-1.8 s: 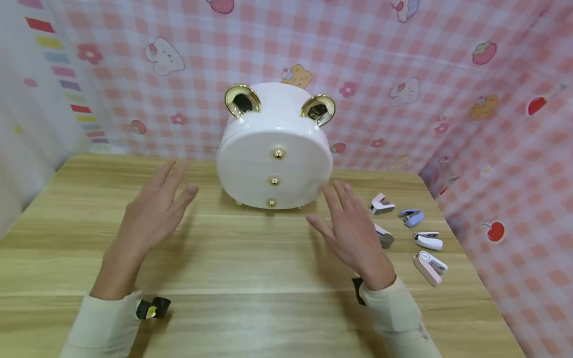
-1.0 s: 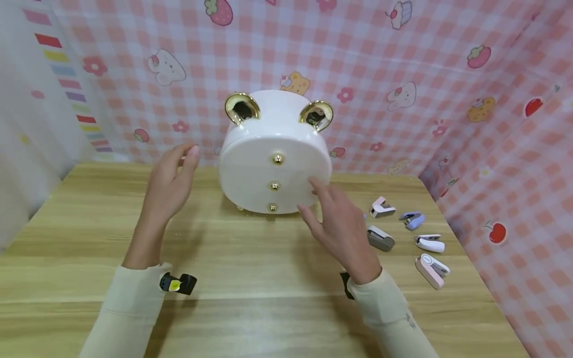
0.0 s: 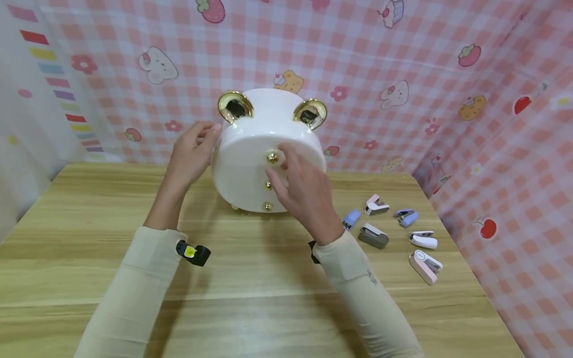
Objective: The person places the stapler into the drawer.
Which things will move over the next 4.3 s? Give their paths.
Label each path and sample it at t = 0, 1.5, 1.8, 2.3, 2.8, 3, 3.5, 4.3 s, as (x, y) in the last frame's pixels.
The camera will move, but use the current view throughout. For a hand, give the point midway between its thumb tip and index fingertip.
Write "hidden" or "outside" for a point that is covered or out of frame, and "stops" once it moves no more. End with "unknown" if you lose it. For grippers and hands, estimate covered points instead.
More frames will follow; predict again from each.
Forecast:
white top drawer with gold knob: (271, 150) (270, 158) (270, 162) (269, 173) (269, 181) stops
right hand: (272, 159) (271, 171) (271, 179) (271, 190) (271, 200) (270, 202) (270, 203) (305, 182)

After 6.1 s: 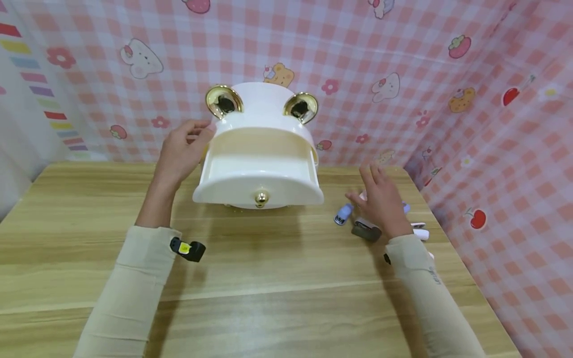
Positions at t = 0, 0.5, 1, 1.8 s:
right hand: (350, 181) (354, 189) (354, 195) (356, 198)

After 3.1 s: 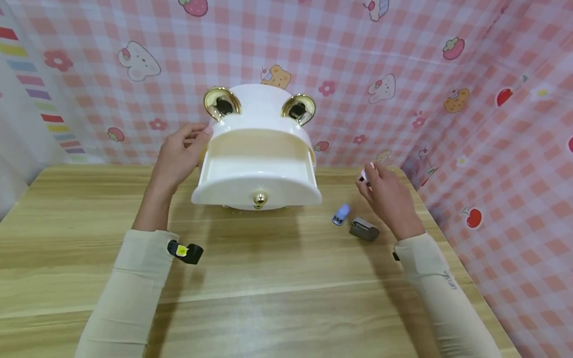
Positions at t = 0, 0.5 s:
pink and white mini stapler: (365, 176) (360, 164)

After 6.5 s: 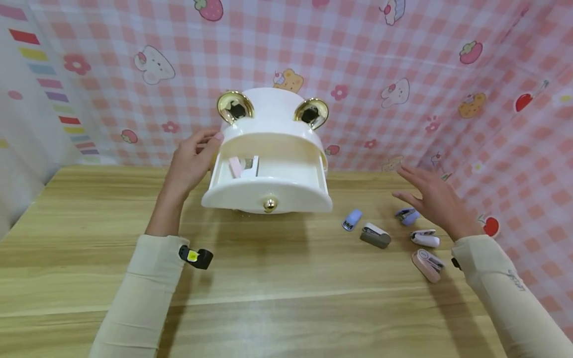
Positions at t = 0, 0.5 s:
right hand: (389, 183) (396, 203)

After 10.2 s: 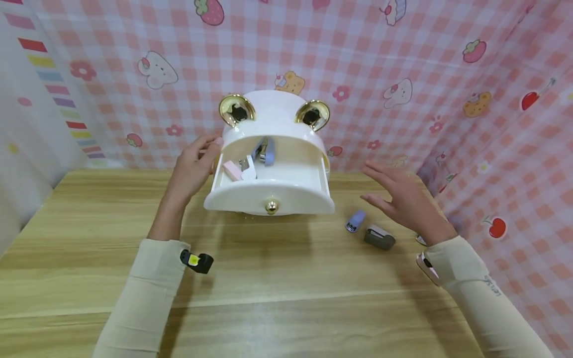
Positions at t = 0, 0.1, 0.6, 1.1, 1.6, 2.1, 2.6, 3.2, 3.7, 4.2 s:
blue mini stapler: (355, 221) (355, 221) (355, 221) (355, 221) (353, 222) (353, 222) (355, 221) (362, 201) (368, 185) (362, 172)
right hand: (357, 182) (355, 188) (349, 210) (347, 217) (345, 220) (346, 222) (348, 218) (355, 200) (361, 184) (357, 172)

